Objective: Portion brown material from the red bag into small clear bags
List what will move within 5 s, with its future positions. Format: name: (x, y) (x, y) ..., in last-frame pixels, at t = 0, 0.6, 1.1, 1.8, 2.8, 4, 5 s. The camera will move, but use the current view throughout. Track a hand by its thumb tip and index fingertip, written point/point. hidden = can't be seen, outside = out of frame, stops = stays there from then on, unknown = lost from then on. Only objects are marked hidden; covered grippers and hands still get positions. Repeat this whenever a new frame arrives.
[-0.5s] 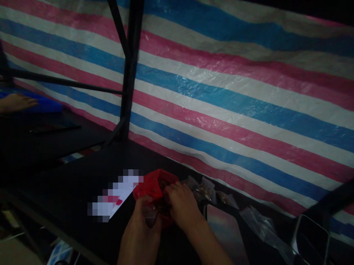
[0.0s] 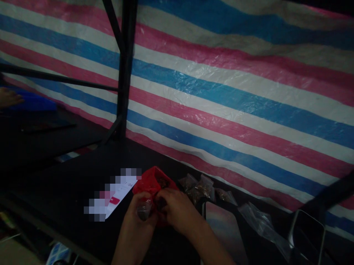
small clear zip bag: (144, 210) (157, 212) (155, 211) (151, 213) (153, 190) hidden (166, 196)
red plastic bag of brown material: (155, 191) (155, 191) (155, 191) (155, 191) (170, 200) hidden (161, 208)
small clear scoop cup: (161, 202) (171, 202) (173, 194) hidden hidden (188, 192) (180, 190)
left hand: (156, 211)/(151, 197) (169, 208)/(165, 199) (165, 206)/(161, 197) (158, 217)/(160, 200) (161, 188)/(164, 189) unknown
right hand: (164, 213)/(154, 207) (178, 206)/(164, 197) (180, 201)/(163, 189) (176, 189)/(173, 188) (176, 192)/(168, 188) (189, 198)/(182, 189) (187, 194)/(172, 184)

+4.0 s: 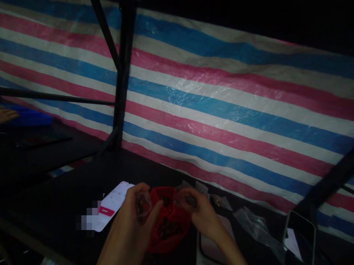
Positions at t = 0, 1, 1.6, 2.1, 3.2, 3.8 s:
small clear zip bag: hidden (161, 204) (167, 208) (177, 208) (173, 215) (172, 207)
small clear scoop cup: (182, 199) (174, 197) (177, 199) hidden hidden hidden
right hand: (183, 204)/(176, 196) (180, 201)/(166, 191) (173, 203)/(170, 195) (179, 206)/(179, 206) (181, 203)/(177, 206) (175, 193)/(175, 199)

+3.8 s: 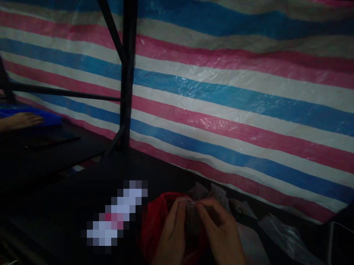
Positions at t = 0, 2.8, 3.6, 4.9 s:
small clear zip bag: (190, 217) (188, 215) (188, 220) (183, 218)
right hand: (195, 202)/(193, 207) (190, 203)/(187, 204) (190, 209)/(187, 211) (185, 206)/(184, 210)

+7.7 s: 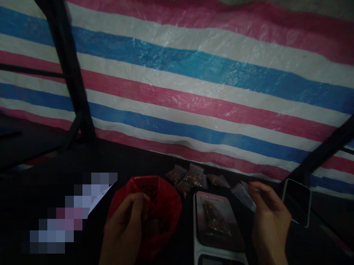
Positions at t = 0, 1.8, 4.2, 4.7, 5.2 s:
small clear zip bag: (216, 220) (181, 200) (151, 196) (155, 198) (150, 199)
left hand: (146, 193)/(146, 206) (162, 201)/(170, 199) (149, 194)/(153, 190) (128, 202)/(138, 190) (125, 204)/(139, 187)
right hand: (248, 185)/(250, 184) (187, 204)/(185, 197) (153, 200)/(153, 184) (165, 199)/(155, 187) (161, 194)/(150, 183)

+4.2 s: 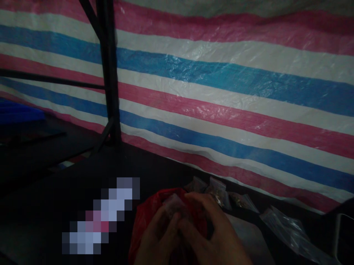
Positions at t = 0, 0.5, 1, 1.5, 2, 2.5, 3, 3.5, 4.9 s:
small clear zip bag: (176, 211) (178, 213) (174, 213) (183, 202) (143, 202) (133, 207) (143, 213) (145, 206) hidden
left hand: (176, 210)/(176, 204) (152, 214)/(160, 201) (149, 216)/(161, 197) (165, 211)/(161, 191) (148, 199)/(143, 185) (138, 199)/(131, 186) (156, 208)/(155, 200) (155, 197)/(152, 190) unknown
right hand: (181, 219)/(180, 199) (188, 216)/(177, 200) (184, 210)/(173, 195) (183, 208)/(183, 190) (179, 240)/(169, 229) (171, 245)/(162, 232) (166, 214)/(160, 207) (168, 207)/(168, 204) (175, 207)/(172, 206)

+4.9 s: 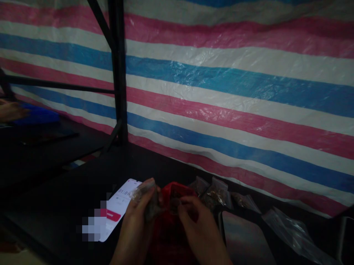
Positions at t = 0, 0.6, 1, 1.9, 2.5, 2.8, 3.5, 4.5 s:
small clear zip bag: hidden (168, 203) (171, 204) (208, 228) (228, 208) (258, 261) (259, 264) (171, 215)
red plastic bag of brown material: (170, 219) (170, 219) (170, 219) (170, 219) (175, 219) (177, 214) stops
small clear scoop cup: (175, 205) (188, 195) (183, 196) hidden hidden hidden hidden hidden
right hand: (179, 203)/(176, 202) (192, 197)/(190, 189) (184, 203)/(184, 189) (217, 213)/(216, 208) (234, 220)/(231, 206) (212, 231)/(198, 209) (265, 241)/(262, 225) (194, 208)/(180, 195)

